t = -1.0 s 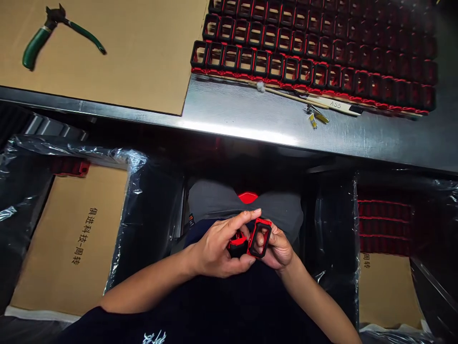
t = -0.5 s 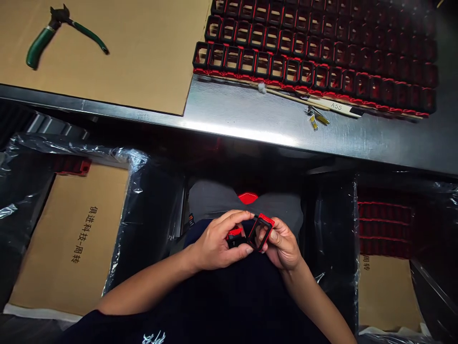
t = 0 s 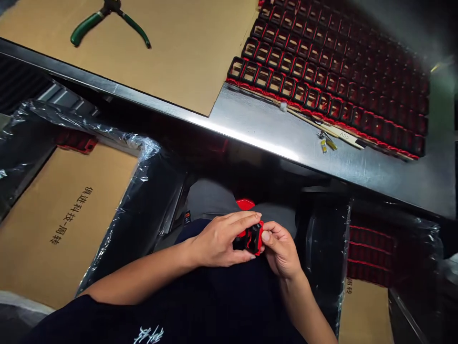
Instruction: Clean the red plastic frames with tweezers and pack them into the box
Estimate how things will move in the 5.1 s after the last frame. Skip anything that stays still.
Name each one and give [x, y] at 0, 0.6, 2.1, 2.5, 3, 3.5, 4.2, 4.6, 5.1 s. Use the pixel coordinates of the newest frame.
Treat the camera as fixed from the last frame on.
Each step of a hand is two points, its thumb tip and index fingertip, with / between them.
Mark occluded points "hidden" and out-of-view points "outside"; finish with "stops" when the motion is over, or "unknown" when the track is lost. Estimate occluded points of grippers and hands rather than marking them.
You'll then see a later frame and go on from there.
red and black plastic frame: [255, 239] [251, 229] [253, 245] [250, 239] [231, 230] [242, 243] [245, 248] [244, 253] [245, 256]
red and black plastic frame: [240, 240] [232, 231] [237, 241] [233, 237] [217, 232] [225, 243] [229, 246] [228, 251] [229, 253]
metal nail clipper with yellow tags: [326, 140] [328, 165] [267, 257] [270, 237] [330, 152] stops
left hand: [254, 254]/[264, 217] [252, 259]/[253, 207] [251, 273]/[262, 221] [249, 272]/[256, 219] [227, 266]/[235, 213] [238, 271]/[238, 223] [242, 274]/[244, 227] [241, 271]/[246, 237] [243, 277]/[248, 236]
right hand: [262, 233]/[259, 235] [323, 169]/[329, 163] [261, 265]/[258, 262] [272, 247]/[270, 247] [321, 158]/[332, 157] [246, 245]/[243, 237] [245, 245]/[240, 247] [246, 248]/[242, 253] [250, 254]/[237, 253]

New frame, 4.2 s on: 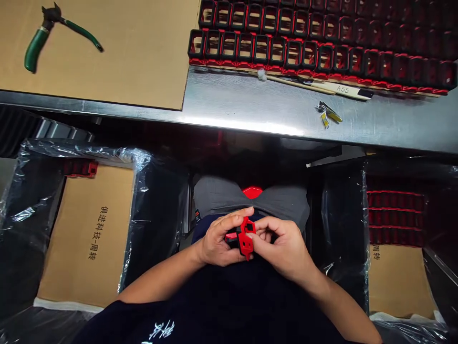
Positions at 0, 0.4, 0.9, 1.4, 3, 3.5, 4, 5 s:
red and black plastic frame: [246, 238] [247, 243] [248, 246] [248, 245] [80, 167] [86, 165] [101, 169] [101, 169]
red and black plastic frame: [232, 239] [231, 243] [232, 245] [231, 241] [74, 180] hidden hidden [265, 226]
left hand: [252, 262]/[241, 218] [251, 259]/[243, 228] [253, 265]/[245, 227] [253, 270]/[246, 224] [104, 169]/[81, 167] [95, 168]/[87, 174] unknown
right hand: [248, 235]/[245, 237] [251, 237]/[247, 243] [255, 242]/[242, 244] [253, 237]/[250, 253] [249, 210]/[251, 208] [256, 210]/[256, 208] [249, 212]/[249, 212] [262, 224]/[255, 193]

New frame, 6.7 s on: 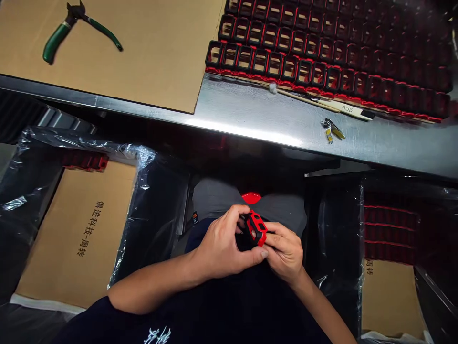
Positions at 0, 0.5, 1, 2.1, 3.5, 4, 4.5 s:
metal nail clipper with yellow tags: [331, 129] [331, 129] [331, 129] [331, 129] [331, 129] [345, 141] [279, 247]
left hand: [264, 250]/[252, 215] [254, 241]/[257, 212] [250, 243]/[258, 213] [255, 254]/[256, 202] [259, 246]/[251, 204] [260, 261]/[256, 210] [265, 264]/[269, 212]
right hand: [259, 237]/[250, 240] [262, 230]/[254, 229] [269, 231]/[262, 222] [273, 228]/[266, 231] [325, 138]/[349, 122] [337, 149]/[344, 138] [272, 254]/[270, 254]

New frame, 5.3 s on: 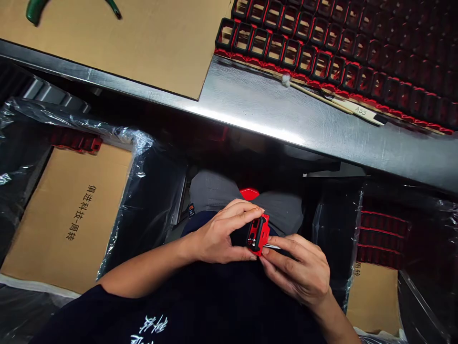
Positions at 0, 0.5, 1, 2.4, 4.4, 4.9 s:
red and black plastic frame: [258, 234] [258, 234] [255, 233] [253, 230] [353, 268] [355, 274]
metal nail clipper with yellow tags: [273, 247] [268, 249] [276, 225] [349, 120] stops
left hand: [260, 262]/[269, 211] [260, 259]/[268, 214] [259, 263]/[261, 212] [248, 250]/[256, 205] [264, 203]/[263, 183] unknown
right hand: [265, 254]/[262, 253] [264, 257]/[261, 258] [277, 232]/[277, 232] [262, 237]/[246, 232] [341, 264]/[343, 263] outside

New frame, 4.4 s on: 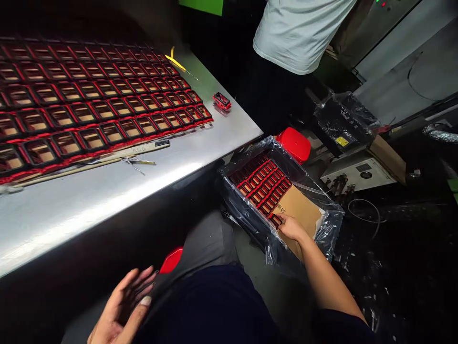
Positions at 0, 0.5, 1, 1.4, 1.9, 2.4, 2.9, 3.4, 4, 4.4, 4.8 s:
red and black plastic frame: [223, 99] [223, 99] [218, 171] [143, 327] outside outside outside outside outside outside outside
red and black plastic frame: [222, 108] [222, 108] [226, 177] [137, 328] outside outside outside outside outside outside outside
right hand: [275, 222]/[276, 219] [235, 117]/[239, 95] [216, 174]/[217, 156] [164, 342]/[146, 292] outside/[112, 331] outside/[110, 335] outside outside/[108, 341] outside/[128, 343] outside [147, 335]/outside

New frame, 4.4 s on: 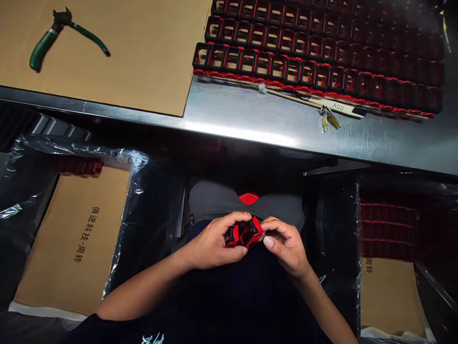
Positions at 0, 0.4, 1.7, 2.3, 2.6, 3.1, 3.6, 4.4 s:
left hand: [243, 249]/[252, 219] [239, 246]/[257, 222] [244, 241]/[250, 210] [250, 246]/[252, 209] [251, 249]/[252, 204] [253, 252]/[256, 207] stops
right hand: [264, 241]/[257, 232] [268, 233]/[254, 239] [260, 253]/[257, 245] [249, 255]/[249, 238] [248, 244]/[247, 243] [251, 239]/[251, 241] [247, 245]/[249, 247] [260, 252]/[260, 246]

